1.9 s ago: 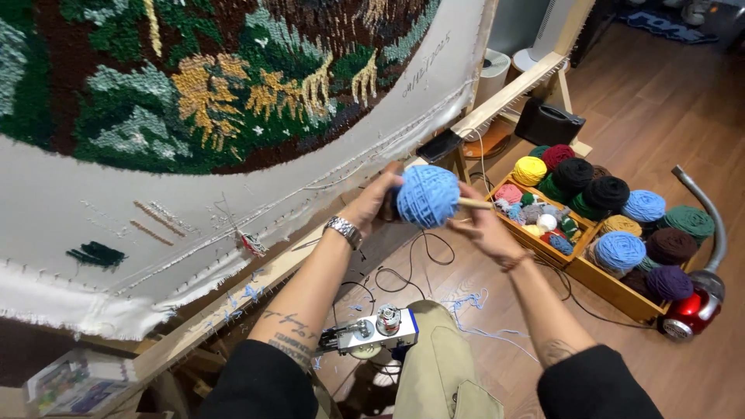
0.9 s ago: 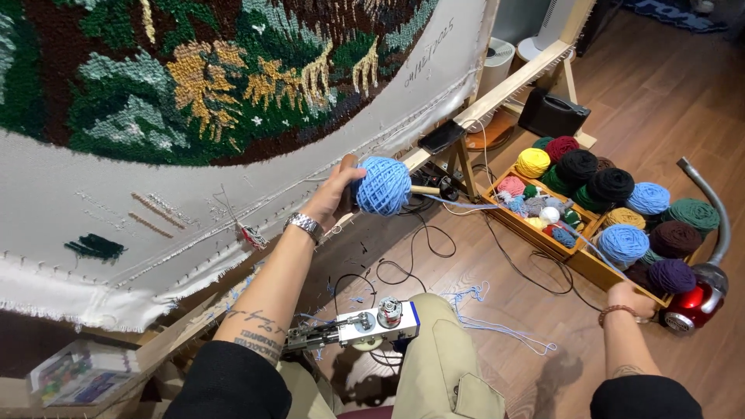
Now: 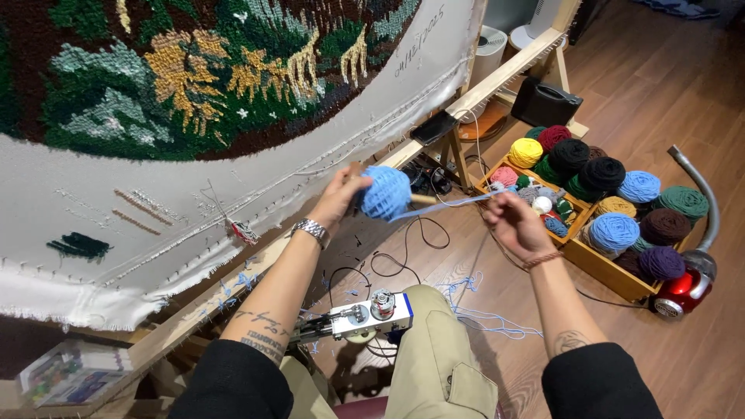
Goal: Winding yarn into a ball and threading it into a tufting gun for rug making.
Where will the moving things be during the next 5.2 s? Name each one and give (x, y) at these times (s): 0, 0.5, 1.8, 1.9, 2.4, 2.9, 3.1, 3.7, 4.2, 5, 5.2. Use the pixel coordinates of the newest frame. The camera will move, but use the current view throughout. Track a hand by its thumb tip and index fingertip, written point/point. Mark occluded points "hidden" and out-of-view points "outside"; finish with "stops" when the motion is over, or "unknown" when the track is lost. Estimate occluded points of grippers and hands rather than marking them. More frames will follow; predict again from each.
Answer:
light blue yarn ball on wooden spindle: (384, 193) (346, 175) (346, 164) (360, 165) (374, 171) (378, 172) (348, 162) (368, 169) (366, 169) (388, 170) (394, 172)
left hand: (380, 180)/(367, 171) (329, 165)/(323, 157) (328, 149)/(322, 145) (345, 151)/(336, 145) (371, 152)/(359, 148) (374, 156)/(357, 148) (339, 146)/(325, 147) (360, 149)/(350, 148) (355, 150)/(343, 147) (377, 149)/(368, 148) (384, 150)/(374, 146)
right hand: (506, 193)/(500, 202) (636, 294)/(636, 300) (600, 254)/(606, 256) (565, 227)/(571, 221) (451, 197)/(442, 197) (454, 196)/(445, 202) (504, 223)/(497, 232) (494, 234)/(509, 226) (455, 196)/(448, 202) (478, 204)/(492, 190) (430, 200)/(420, 201)

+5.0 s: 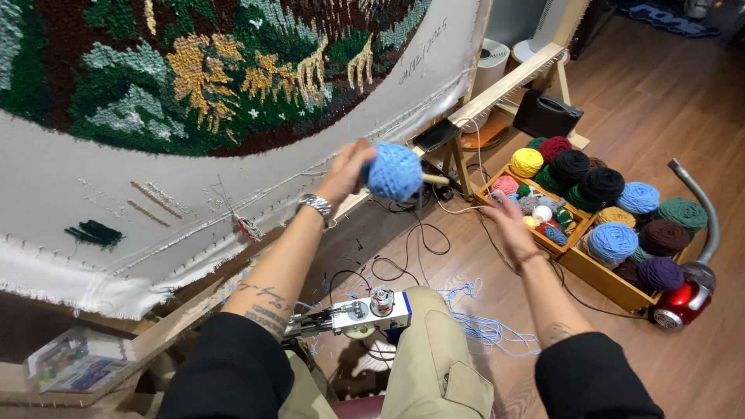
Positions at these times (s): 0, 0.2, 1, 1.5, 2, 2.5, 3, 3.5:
light blue yarn ball on wooden spindle: (393, 172) (399, 175) (359, 174) (397, 211) (366, 194) (346, 174) (405, 190) (343, 171)
left hand: (384, 152)/(374, 152) (390, 153)/(381, 150) (352, 164)/(349, 152) (383, 192)/(400, 163) (355, 191)/(352, 158) (333, 171)/(322, 144) (392, 184)/(388, 148) (339, 171)/(317, 147)
right hand: (480, 209)/(494, 196) (433, 203)/(423, 204) (545, 235)/(541, 239) (407, 220)/(399, 214) (502, 196)/(502, 198) (576, 294)/(590, 285) (437, 206)/(427, 192) (530, 220)/(528, 226)

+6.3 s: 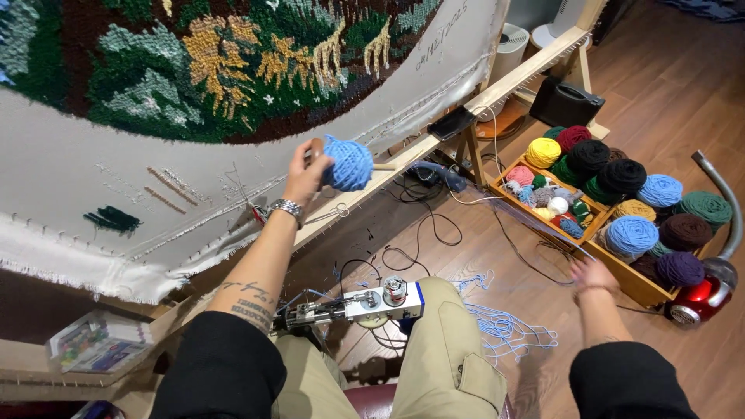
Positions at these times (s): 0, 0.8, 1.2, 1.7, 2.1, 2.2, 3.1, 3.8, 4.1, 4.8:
light blue yarn ball on wooden spindle: (346, 164) (431, 158) (430, 169) (403, 188) (371, 168) (366, 167) (425, 192) (384, 178) (385, 167) (420, 153)
left hand: (340, 161)/(321, 141) (417, 140)/(408, 142) (415, 145)/(416, 163) (401, 169)/(393, 158) (367, 154)/(352, 145) (356, 153)/(345, 143) (411, 169)/(413, 161) (375, 174)/(364, 144) (360, 159)/(370, 160) (384, 139)/(410, 139)
right hand: (563, 268)/(569, 264) (428, 220)/(423, 211) (431, 214)/(431, 194) (493, 184)/(484, 185) (563, 233)/(562, 234) (601, 272)/(602, 274) (433, 213)/(425, 205) (566, 246)/(560, 246) (542, 230)/(536, 233) (419, 246)/(417, 235)

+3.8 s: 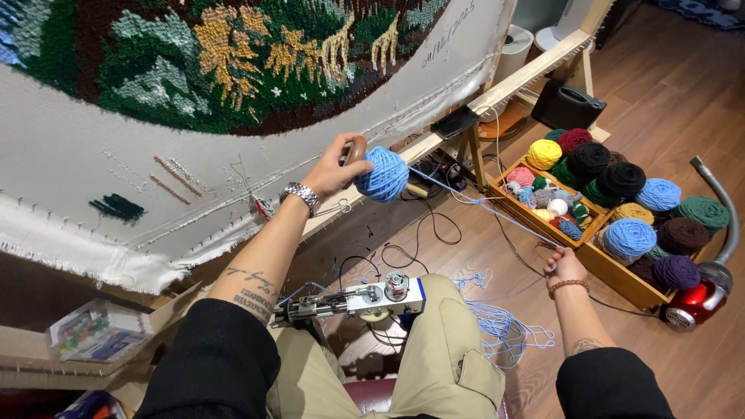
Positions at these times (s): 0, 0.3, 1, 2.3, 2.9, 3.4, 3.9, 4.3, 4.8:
light blue yarn ball on wooden spindle: (382, 175) (384, 163) (419, 150) (411, 233) (420, 232) (414, 230) (420, 233) (426, 229) (431, 229)
left hand: (373, 170)/(363, 140) (359, 154)/(369, 156) (384, 135)/(409, 136) (433, 211)/(434, 202) (434, 207)/(438, 201) (431, 209)/(430, 205) (435, 210)/(439, 200) (438, 202)/(444, 188) (442, 205)/(442, 198)
right hand: (561, 247)/(554, 247) (538, 230)/(531, 233) (416, 243)/(414, 232) (438, 216)/(434, 201) (444, 213)/(441, 205) (451, 210)/(445, 199) (452, 204)/(449, 199) (451, 204)/(447, 198) (446, 199)/(449, 192)

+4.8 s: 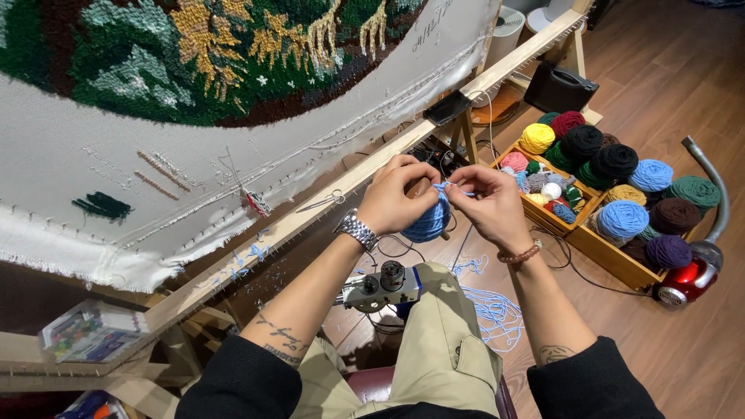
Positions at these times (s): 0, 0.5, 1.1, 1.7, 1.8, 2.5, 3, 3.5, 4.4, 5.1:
light blue yarn ball on wooden spindle: (426, 218) hidden hidden hidden hidden (386, 204) (377, 202) (373, 208) (415, 217) (420, 214)
left hand: (437, 193)/(437, 186) (426, 184)/(425, 178) (424, 188)/(424, 178) (425, 186)/(421, 180) (425, 183)/(420, 180) (386, 176)/(385, 177) (375, 174)/(374, 175) (374, 181)/(373, 177) (426, 192)/(426, 188) (429, 194)/(431, 185)
right hand: (441, 187)/(444, 179) (442, 188)/(440, 181) (455, 172)/(449, 170) (442, 177)/(440, 175) (455, 171)/(449, 170) (491, 165)/(477, 146) (471, 178)/(459, 175) (462, 181)/(457, 184) (442, 193)/(438, 183) (446, 194)/(445, 190)

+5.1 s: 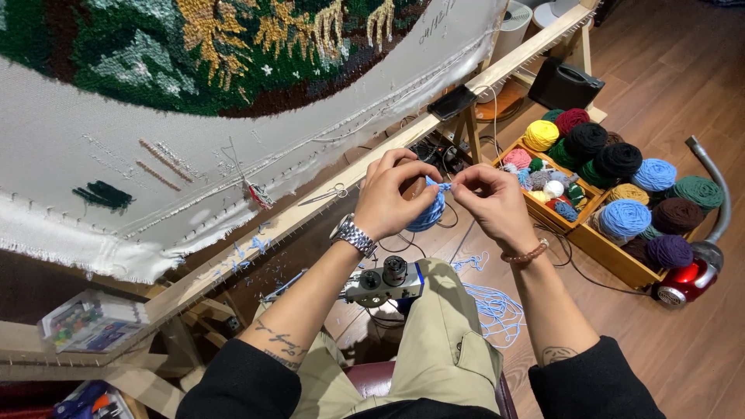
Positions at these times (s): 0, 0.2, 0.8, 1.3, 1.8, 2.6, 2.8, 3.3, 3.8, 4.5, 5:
light blue yarn ball on wooden spindle: (426, 209) (426, 211) (428, 217) (429, 221) (427, 227) (425, 220) (428, 222) (434, 225) (433, 227) (427, 225) (433, 233)
left hand: (436, 189)/(437, 180) (440, 190)/(441, 183) (438, 190)/(437, 184) (435, 190)/(437, 177) (435, 193)/(439, 187) (435, 183)/(441, 175) (440, 184)/(445, 177) (445, 194)/(447, 183) (445, 194)/(447, 188) (442, 193)/(442, 189) (449, 198)/(453, 189)

